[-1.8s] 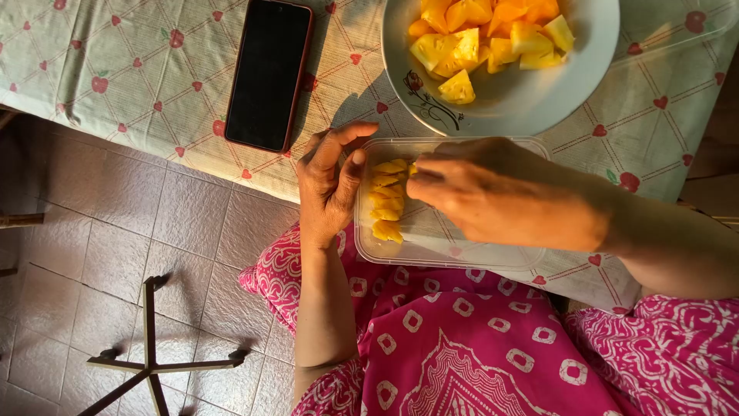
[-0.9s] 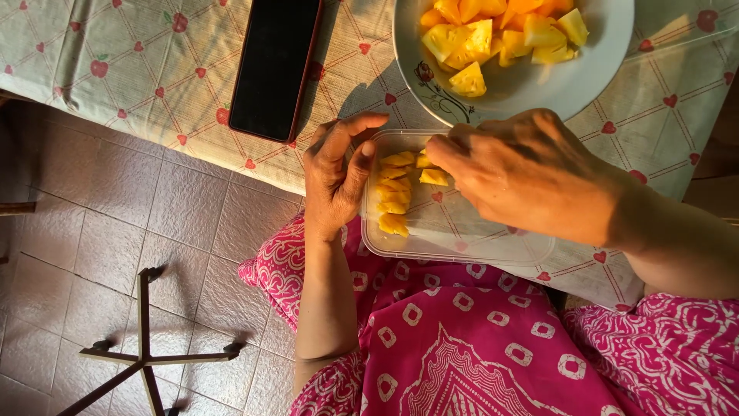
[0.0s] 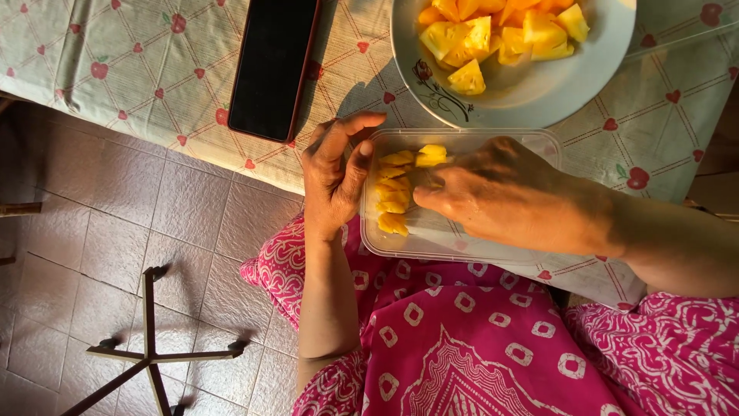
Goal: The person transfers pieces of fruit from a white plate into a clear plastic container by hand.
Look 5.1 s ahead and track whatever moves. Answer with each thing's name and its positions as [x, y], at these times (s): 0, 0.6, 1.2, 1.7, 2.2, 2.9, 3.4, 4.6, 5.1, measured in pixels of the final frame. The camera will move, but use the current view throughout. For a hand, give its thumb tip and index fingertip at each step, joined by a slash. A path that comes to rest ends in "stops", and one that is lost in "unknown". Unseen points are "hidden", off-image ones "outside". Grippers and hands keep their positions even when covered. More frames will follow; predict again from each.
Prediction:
small pineapple wedge: [434, 183] [425, 167] [422, 175] stops
triangular pineapple chunk: [466, 79] [466, 79] [466, 79] [466, 79] [466, 79] [467, 84] [487, 88] hidden [423, 189]
right hand: [456, 200]/[444, 195] [451, 188]/[406, 161] [438, 190]/[451, 162] [451, 178]/[472, 153] [482, 69]/[475, 49] [482, 85]/[454, 67] [482, 93]/[492, 78] [430, 205]/[398, 176] [544, 35]/[549, 18]

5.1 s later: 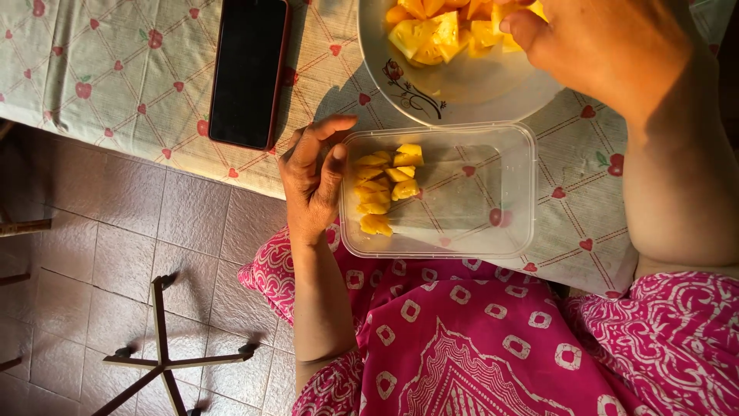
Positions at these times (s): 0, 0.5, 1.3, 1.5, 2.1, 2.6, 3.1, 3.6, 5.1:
yellow pineapple chunk: [507, 20] [492, 19] [479, 20] [482, 14] [428, 176] hidden hidden hidden [408, 200]
right hand: [505, 28]/[507, 11] [516, 14]/[506, 3] [491, 30]/[468, 10] [488, 31]/[460, 4] [436, 169]/[427, 175] [424, 218]/[402, 210] [425, 200]/[405, 198] [418, 192]/[394, 188] [508, 48]/[537, 29]

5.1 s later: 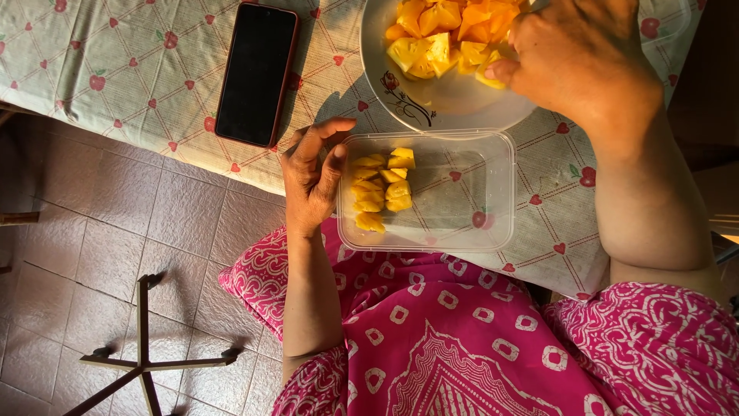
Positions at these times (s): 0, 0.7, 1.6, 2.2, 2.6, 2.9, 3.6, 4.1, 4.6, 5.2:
flat pineapple wedge: [491, 74] [471, 91] [404, 211] hidden hidden hidden [387, 221] [387, 221] [387, 221] [387, 235]
pale pineapple chunk: [494, 55] [494, 55] [494, 55] [494, 55] [494, 55] [494, 55] [484, 71] [458, 81] hidden hidden
right hand: [494, 75]/[520, 60] [482, 85]/[485, 66] [424, 203]/[414, 196] [399, 221]/[385, 209] [394, 222]/[382, 212] [389, 208]/[393, 201] [486, 77]/[490, 49] [473, 88]/[470, 74] [405, 232]/[409, 232] [404, 229]/[396, 226]

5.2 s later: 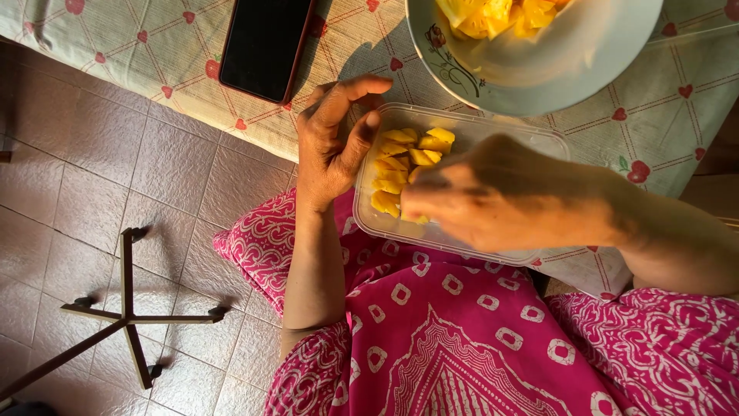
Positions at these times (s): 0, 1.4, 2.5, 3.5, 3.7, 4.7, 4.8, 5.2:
right hand: [433, 211]/[425, 207] [481, 239]/[448, 214] [439, 229]/[441, 224] [470, 207]/[461, 197] [478, 205]/[463, 202] [479, 226]/[447, 210] [462, 221]/[436, 205] [458, 215]/[430, 198]

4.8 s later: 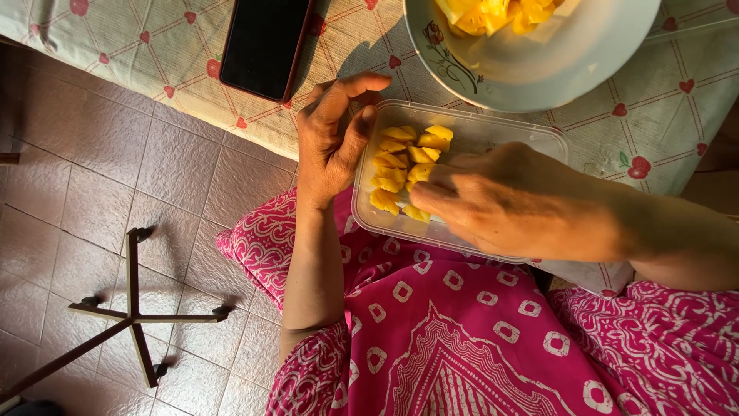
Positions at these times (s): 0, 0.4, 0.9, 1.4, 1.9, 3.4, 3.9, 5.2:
flat pineapple wedge: [416, 213] [408, 212] [430, 206] stops
pale pineapple chunk: hidden [420, 207] [422, 207] [440, 200] stops
bright pineapple wedge: [493, 9] [493, 9] [493, 9] outside [493, 5] [437, 131] [434, 126] hidden
left hand: [374, 107]/[382, 85] [373, 106]/[381, 84] [372, 113]/[388, 85] [380, 104]/[391, 72] [375, 98]/[374, 74] [384, 108]/[379, 79] [386, 108]/[380, 80] [388, 104]/[382, 74]
right hand: [460, 216]/[434, 201] [455, 210]/[428, 194] [447, 195]/[426, 183] outside [509, 12]/outside [446, 136]/[449, 128] [448, 131]/[440, 124] [447, 125]/[445, 116]

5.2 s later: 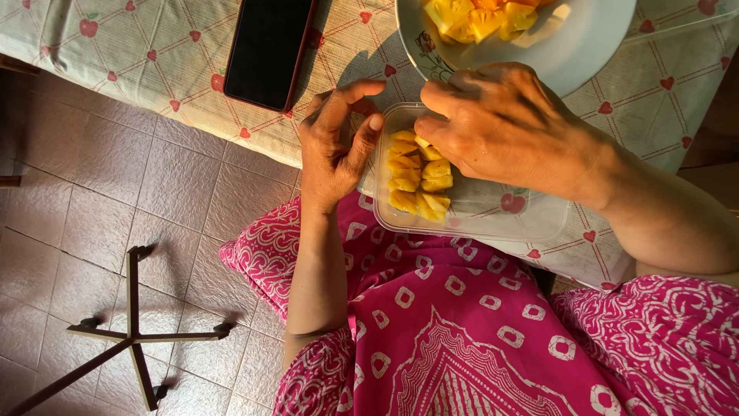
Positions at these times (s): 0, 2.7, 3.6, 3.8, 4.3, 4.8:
golden pineapple chunk: [520, 17] hidden [501, 40] [493, 55] [405, 150] [405, 144]

